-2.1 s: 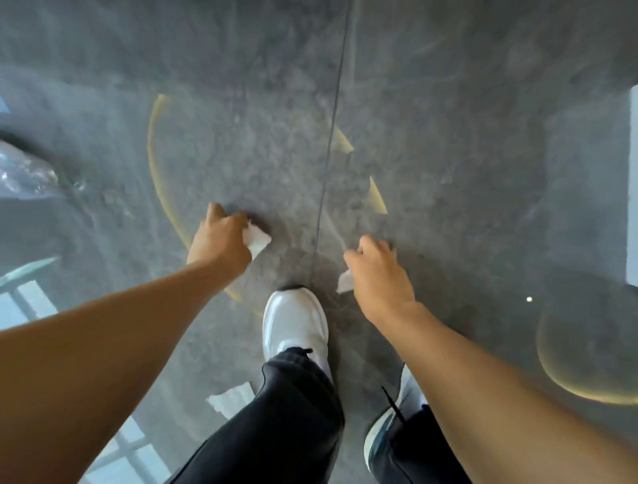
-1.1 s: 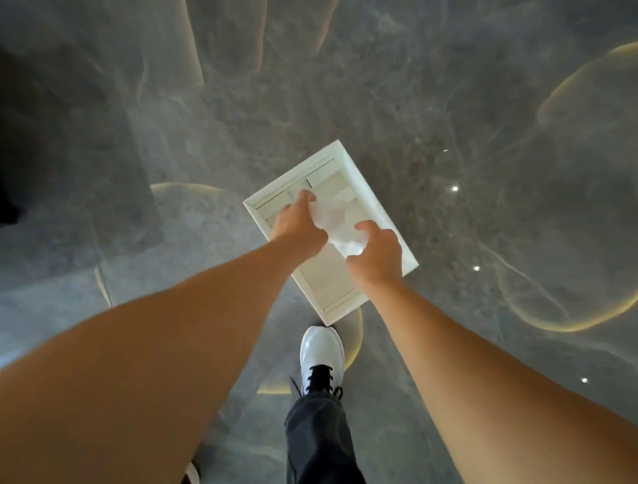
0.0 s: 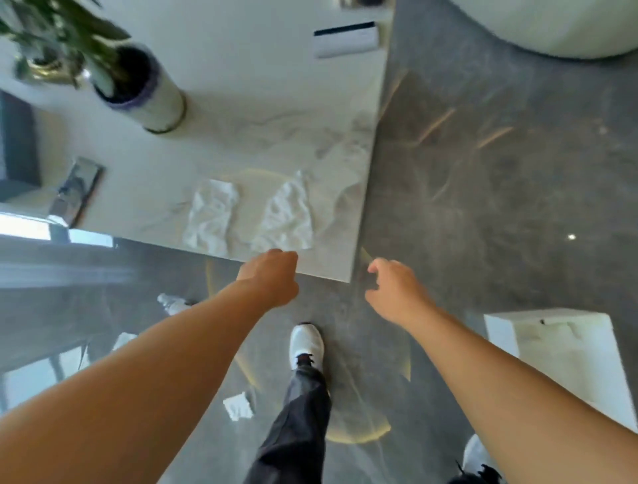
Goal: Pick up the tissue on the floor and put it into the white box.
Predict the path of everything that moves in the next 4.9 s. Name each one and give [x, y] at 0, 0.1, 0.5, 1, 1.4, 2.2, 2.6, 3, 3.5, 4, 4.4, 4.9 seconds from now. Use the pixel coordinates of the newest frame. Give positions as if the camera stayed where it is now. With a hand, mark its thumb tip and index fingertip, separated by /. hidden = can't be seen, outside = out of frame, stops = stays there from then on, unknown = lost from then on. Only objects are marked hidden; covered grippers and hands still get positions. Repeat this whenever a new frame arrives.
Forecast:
large wrinkled white tissue: [211, 216] [211, 216] [218, 208] [290, 247] [534, 327] [586, 384] hidden hidden hidden hidden hidden hidden
large triangular white tissue: [285, 216] [285, 216] [283, 212] [354, 253] [573, 350] [603, 406] hidden hidden hidden hidden hidden hidden
white tissue: [284, 472] [284, 472] [284, 472] [284, 472] [284, 472] [284, 472] [284, 472] [284, 472] [284, 472] [281, 462] [269, 463] outside
small crumpled white tissue: [237, 406] [237, 406] [237, 406] [237, 406] [237, 406] [237, 406] [237, 406] [237, 406] [237, 406] [235, 409] [241, 414] [353, 478]
left hand: [287, 277]/[290, 272] [246, 263]/[252, 248] [208, 249]/[220, 208] [277, 248]/[281, 242] [517, 339]/[514, 329] [561, 393]/[565, 358] [386, 432]/[387, 422] outside outside [289, 477]/[273, 458] [262, 475]/[259, 473] outside
right hand: [370, 291]/[370, 274] [326, 271]/[326, 249] [282, 247]/[273, 224] [368, 258]/[364, 243] [600, 367]/[589, 354] [612, 423]/[611, 397] [483, 422]/[474, 405] outside outside [254, 417]/[233, 423] [238, 420]/[236, 415] outside

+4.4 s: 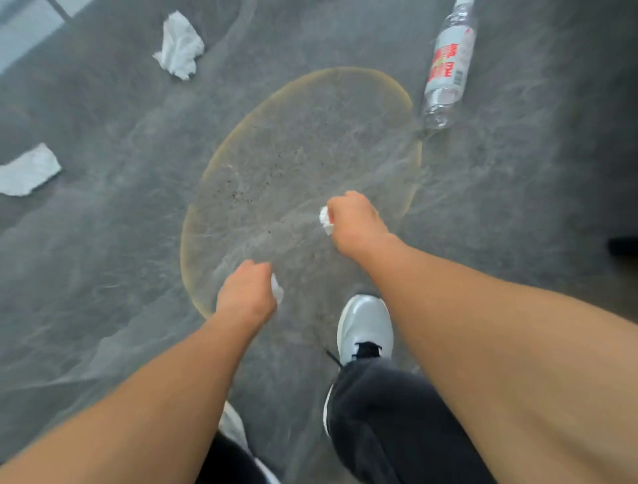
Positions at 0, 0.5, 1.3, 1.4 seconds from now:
white tissue: [275, 289] outside outside outside
small crumpled white tissue: [327, 220] outside outside outside
left hand: [268, 291]/[264, 283] outside outside outside
right hand: [341, 224]/[336, 215] outside outside outside

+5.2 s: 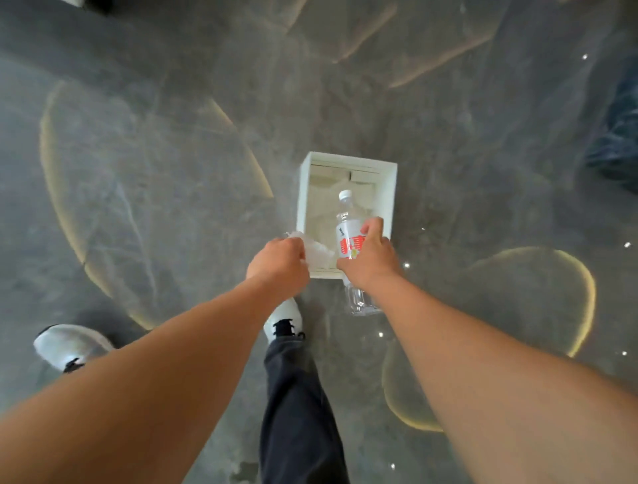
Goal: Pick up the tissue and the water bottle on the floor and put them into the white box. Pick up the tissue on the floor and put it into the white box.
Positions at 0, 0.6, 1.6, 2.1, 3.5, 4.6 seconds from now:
clear water bottle with red and white label: [354, 247] [369, 216] stops
crumpled white tissue: outside outside outside outside outside [371, 241]
long folded white tissue: outside outside outside outside outside [345, 217]
left hand: [293, 263]/[303, 262] [304, 238]/[311, 229] outside outside outside [349, 239]/[358, 241]
right hand: [339, 260]/[362, 234] [362, 232]/[382, 214] outside outside outside [381, 247]/[372, 238]

